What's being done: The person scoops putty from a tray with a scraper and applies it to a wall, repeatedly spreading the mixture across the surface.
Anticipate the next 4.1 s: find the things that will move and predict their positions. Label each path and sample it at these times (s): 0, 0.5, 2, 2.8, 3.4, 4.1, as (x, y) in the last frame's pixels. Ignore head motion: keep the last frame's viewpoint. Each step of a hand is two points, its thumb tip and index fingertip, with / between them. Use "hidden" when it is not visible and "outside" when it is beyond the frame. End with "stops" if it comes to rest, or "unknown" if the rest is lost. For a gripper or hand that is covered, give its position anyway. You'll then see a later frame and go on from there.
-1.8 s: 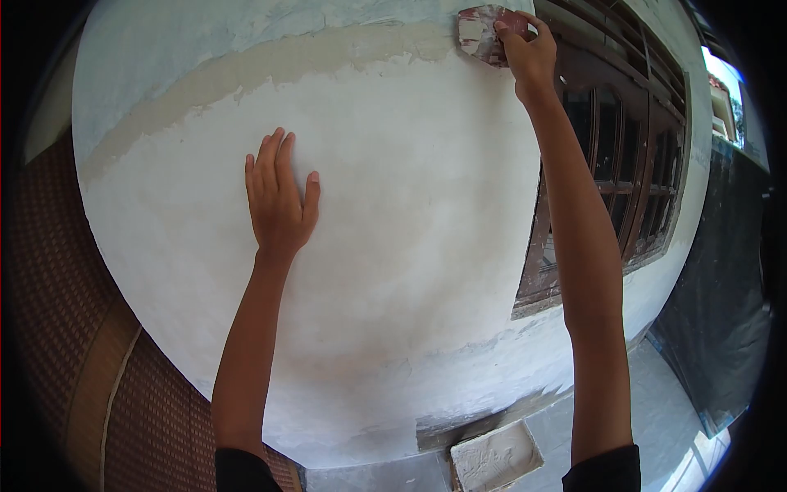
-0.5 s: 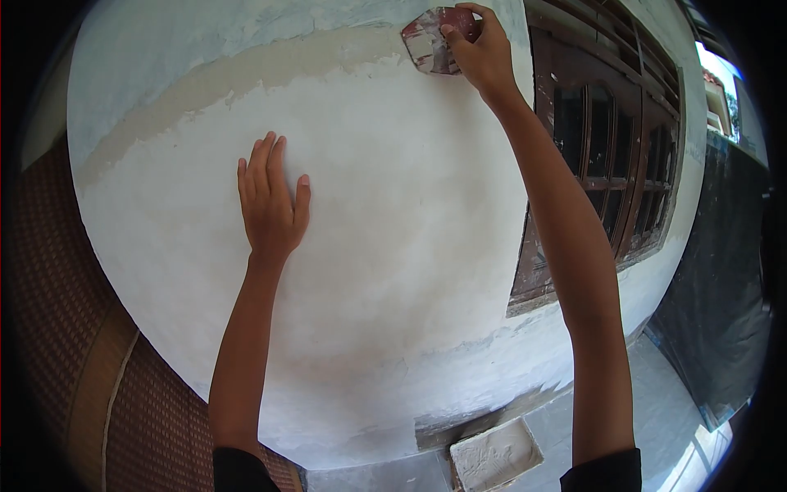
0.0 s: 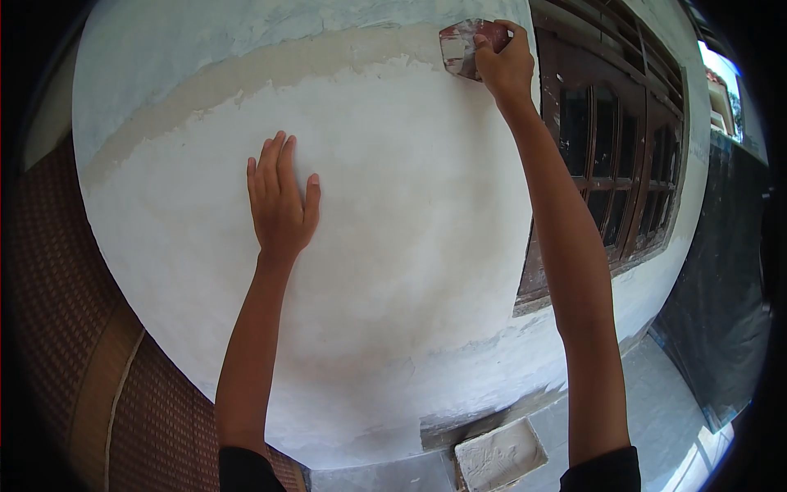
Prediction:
red putty-stained scraper: (471, 48) (471, 41) (484, 52) (452, 50) (476, 48) (451, 51)
right hand: (471, 35)/(494, 24) (473, 31)/(498, 23) (486, 41)/(509, 31) (467, 41)/(487, 26) (470, 37)/(492, 24) (457, 39)/(480, 26)

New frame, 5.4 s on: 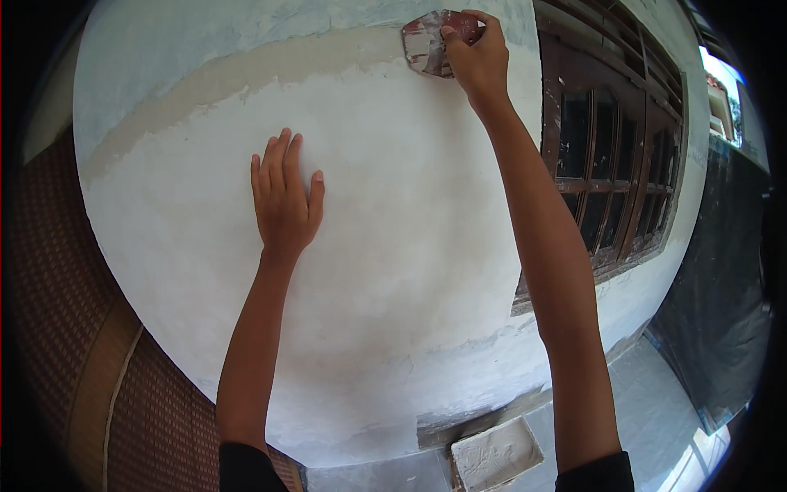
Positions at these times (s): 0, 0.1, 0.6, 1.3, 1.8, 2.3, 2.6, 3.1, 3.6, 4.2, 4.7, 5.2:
red putty-stained scraper: (435, 42) (460, 44) (490, 52) (429, 30) (410, 33) (400, 36) (487, 51) (460, 52) (437, 50) (375, 38) (383, 35) (500, 38)
right hand: (450, 30)/(474, 18) (466, 36)/(488, 26) (492, 37)/(515, 32) (447, 19)/(466, 7) (431, 20)/(450, 7) (424, 22)/(445, 9) (491, 38)/(514, 32) (465, 43)/(488, 33) (448, 41)/(472, 30) (393, 25)/(412, 10) (404, 18)/(422, 2) (507, 26)/(526, 21)

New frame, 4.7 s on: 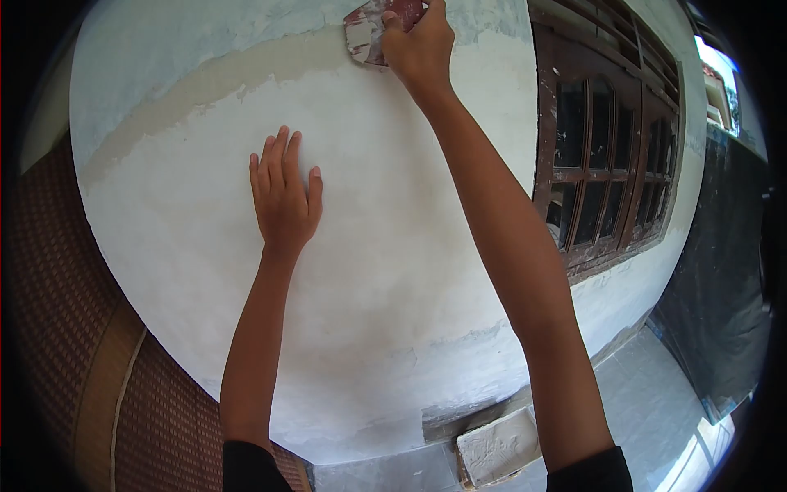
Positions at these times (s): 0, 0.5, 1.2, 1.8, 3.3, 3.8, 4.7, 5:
red putty-stained scraper: (376, 30) (493, 30) (387, 21) (385, 27) (472, 37) (490, 31) (538, 131) (570, 273)
left hand: (309, 170)/(297, 134) (309, 170)/(297, 134) (310, 171)/(298, 134) (310, 171)/(297, 136) (310, 171)/(298, 135) (311, 171)/(297, 135) (356, 213)/(353, 182) (453, 310)/(457, 292)
right hand: (397, 12)/outside (500, 18)/(519, 13) (398, 1)/outside (406, 3)/outside (480, 25)/(497, 16) (496, 18)/(512, 15) (553, 119)/(552, 117) (584, 265)/(580, 263)

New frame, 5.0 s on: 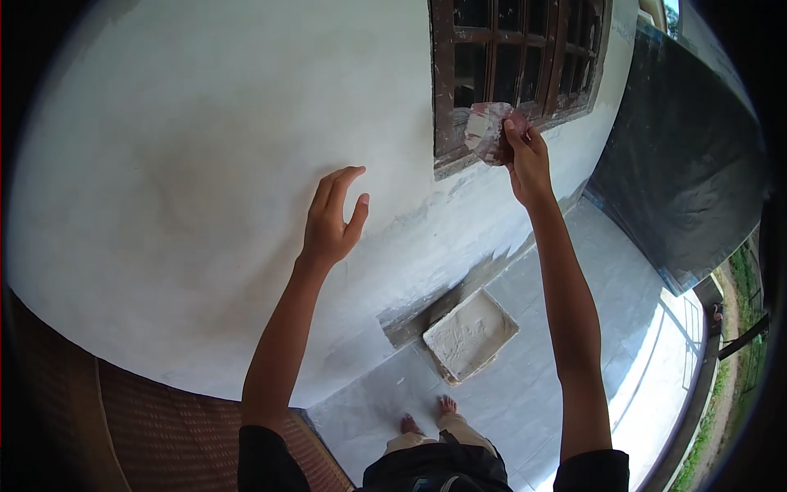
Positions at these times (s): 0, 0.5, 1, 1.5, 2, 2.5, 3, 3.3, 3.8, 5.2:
red putty-stained scraper: (494, 132) (498, 296) (500, 332) (491, 329) (485, 336) (483, 342) (485, 345) (486, 343) (493, 341) (475, 234)
left hand: (362, 196)/(361, 173) (433, 311)/(431, 302) (445, 361)/(441, 354) (449, 367)/(440, 358) stops
right hand: (510, 120)/(505, 121) (506, 289)/(505, 288) (503, 329)/(506, 324) (495, 328)/(493, 323) (488, 332)/(485, 329) (484, 340)/(480, 338) (485, 342)/(479, 343) (484, 342)/(479, 342) (485, 341)/(484, 341) (485, 230)/(472, 220)

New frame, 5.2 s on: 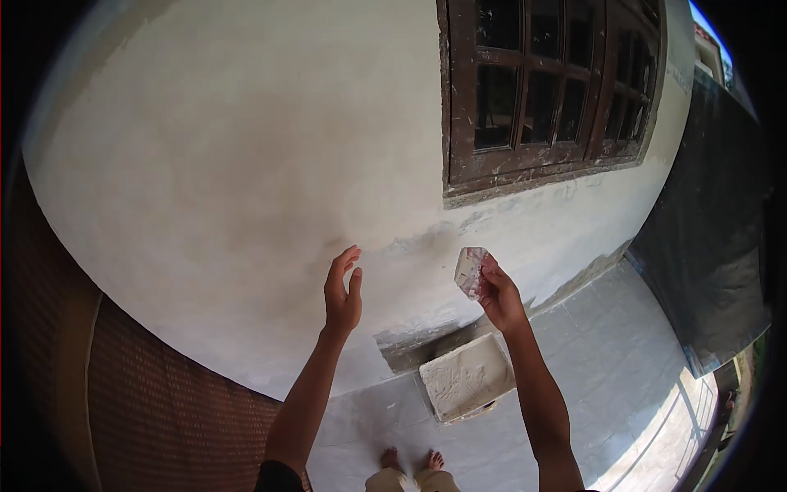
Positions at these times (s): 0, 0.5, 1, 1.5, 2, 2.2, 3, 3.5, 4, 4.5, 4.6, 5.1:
red putty-stained scraper: (476, 272) (420, 69) outside outside outside outside outside outside outside outside outside outside
left hand: (357, 271)/(355, 250) (211, 124)/(207, 96) (197, 58)/(183, 27) (200, 61)/(184, 29) (203, 61)/(187, 30) (204, 60)/(187, 29) (207, 58)/(189, 26) (212, 43)/(196, 11) stops
right hand: (486, 270)/(477, 257) (446, 61)/(434, 51) outside outside outside outside outside outside outside outside outside outside

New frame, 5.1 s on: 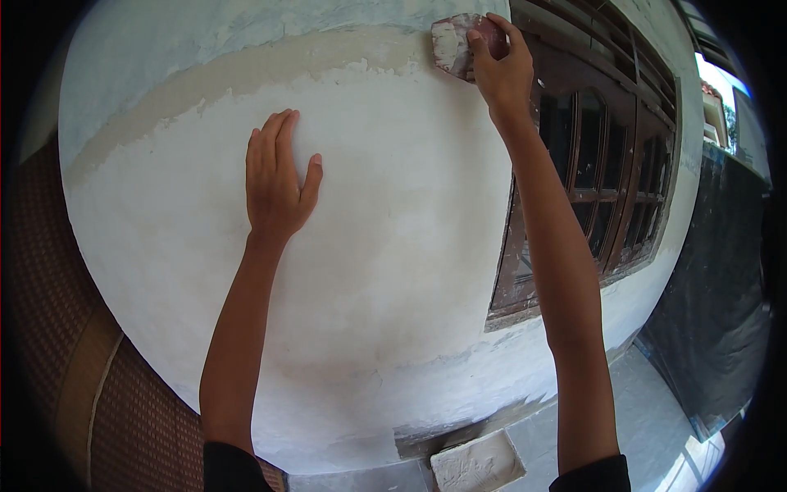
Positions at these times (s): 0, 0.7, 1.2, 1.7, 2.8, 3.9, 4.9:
red putty-stained scraper: (465, 46) (493, 62) (462, 54) (487, 59) (488, 49) (461, 53) (454, 54)
right hand: (473, 37)/(491, 23) (493, 48)/(512, 37) (476, 45)/(491, 30) (486, 45)/(500, 30) (483, 33)/(502, 21) (464, 45)/(486, 33) (465, 47)/(486, 34)

